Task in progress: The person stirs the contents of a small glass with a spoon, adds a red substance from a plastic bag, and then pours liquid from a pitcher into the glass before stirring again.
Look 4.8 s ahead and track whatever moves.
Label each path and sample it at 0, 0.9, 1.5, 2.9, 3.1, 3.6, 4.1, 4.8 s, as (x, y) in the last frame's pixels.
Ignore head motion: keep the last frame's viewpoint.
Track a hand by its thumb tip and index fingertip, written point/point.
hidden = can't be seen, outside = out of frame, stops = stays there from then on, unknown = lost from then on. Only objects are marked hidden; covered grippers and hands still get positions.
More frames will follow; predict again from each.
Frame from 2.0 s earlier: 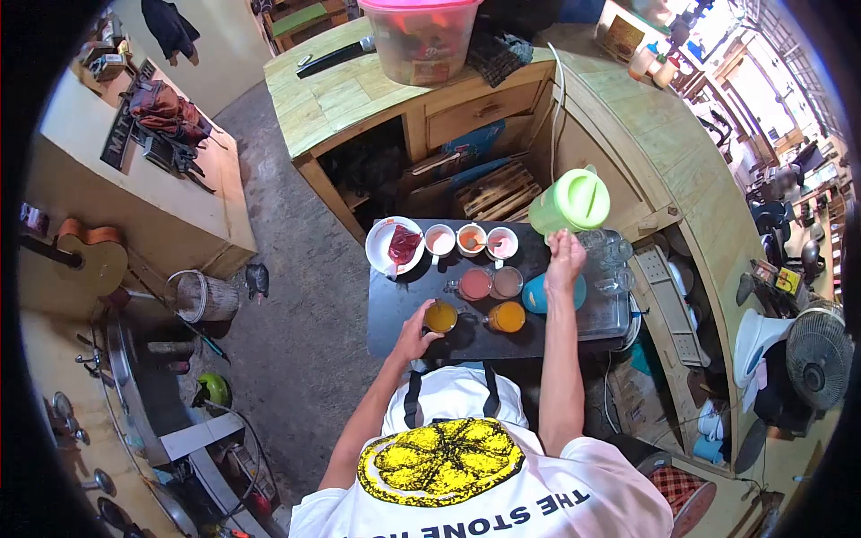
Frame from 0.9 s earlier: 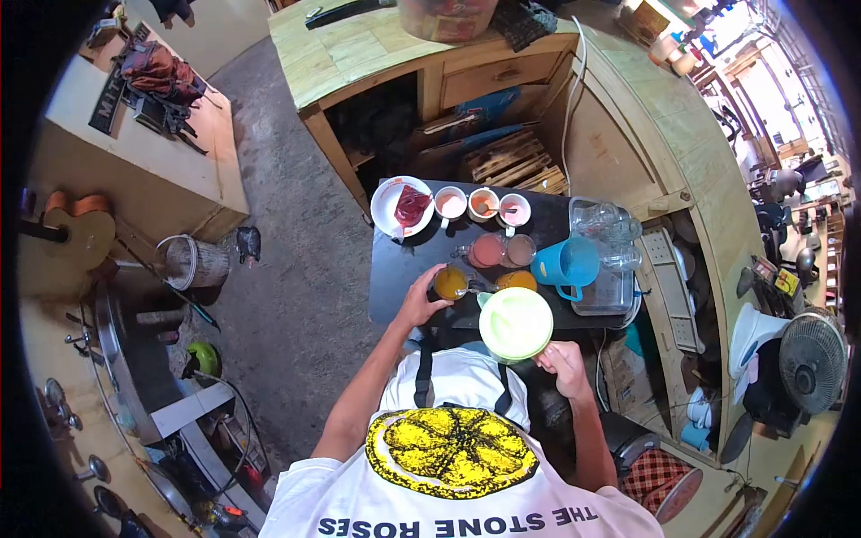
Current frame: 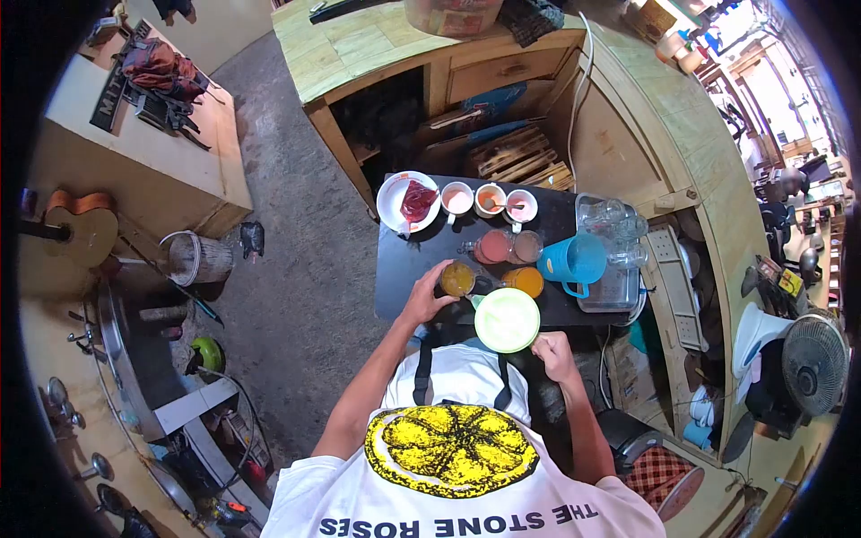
green plastic pitcher with lid: (507, 321) (557, 313) (622, 198) (575, 194) stops
left hand: (458, 300)/(450, 260) (441, 300)/(440, 267) (424, 299)/(430, 271) (420, 305)/(428, 279) (425, 306)/(431, 277) (461, 299)/(449, 262) (464, 297)/(456, 261) (463, 298)/(457, 260)
right hand: (538, 341)/(541, 354) (598, 346)/(596, 350) (653, 227)/(647, 237) (598, 205)/(599, 218) (597, 206)/(595, 218) (584, 218)/(577, 220) (487, 259)/(490, 243) (468, 267)/(475, 259)

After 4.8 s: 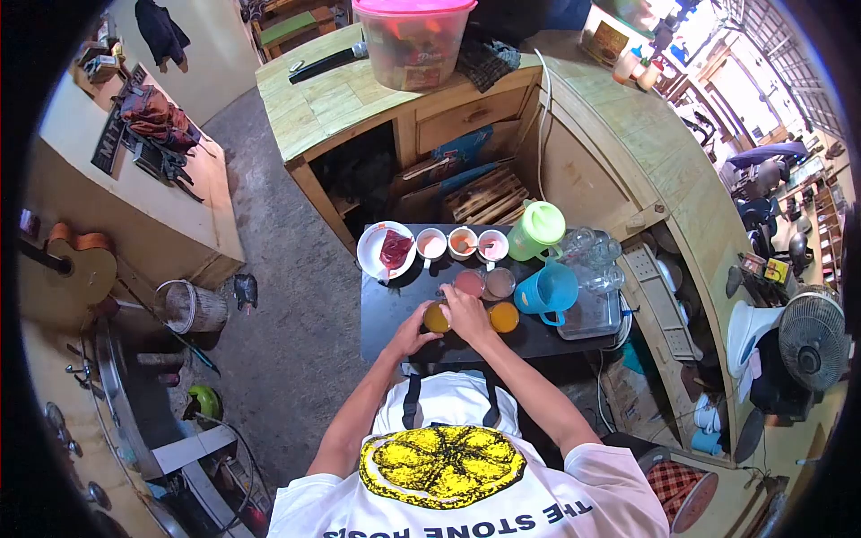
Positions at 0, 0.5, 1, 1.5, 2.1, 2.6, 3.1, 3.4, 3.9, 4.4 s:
small metal spoon: (440, 309) (445, 316) (454, 320) (451, 320) (455, 325) (456, 314) (453, 322) (455, 323) (459, 313) (454, 323)
right hand: (442, 306)/(448, 298) (448, 318)/(454, 316) (459, 321)/(465, 323) (454, 323)/(460, 322) (460, 322)/(465, 323) (458, 314)/(464, 315) (457, 318)/(462, 318) (458, 320)/(463, 320) (461, 312)/(466, 312) (459, 321)/(465, 322)

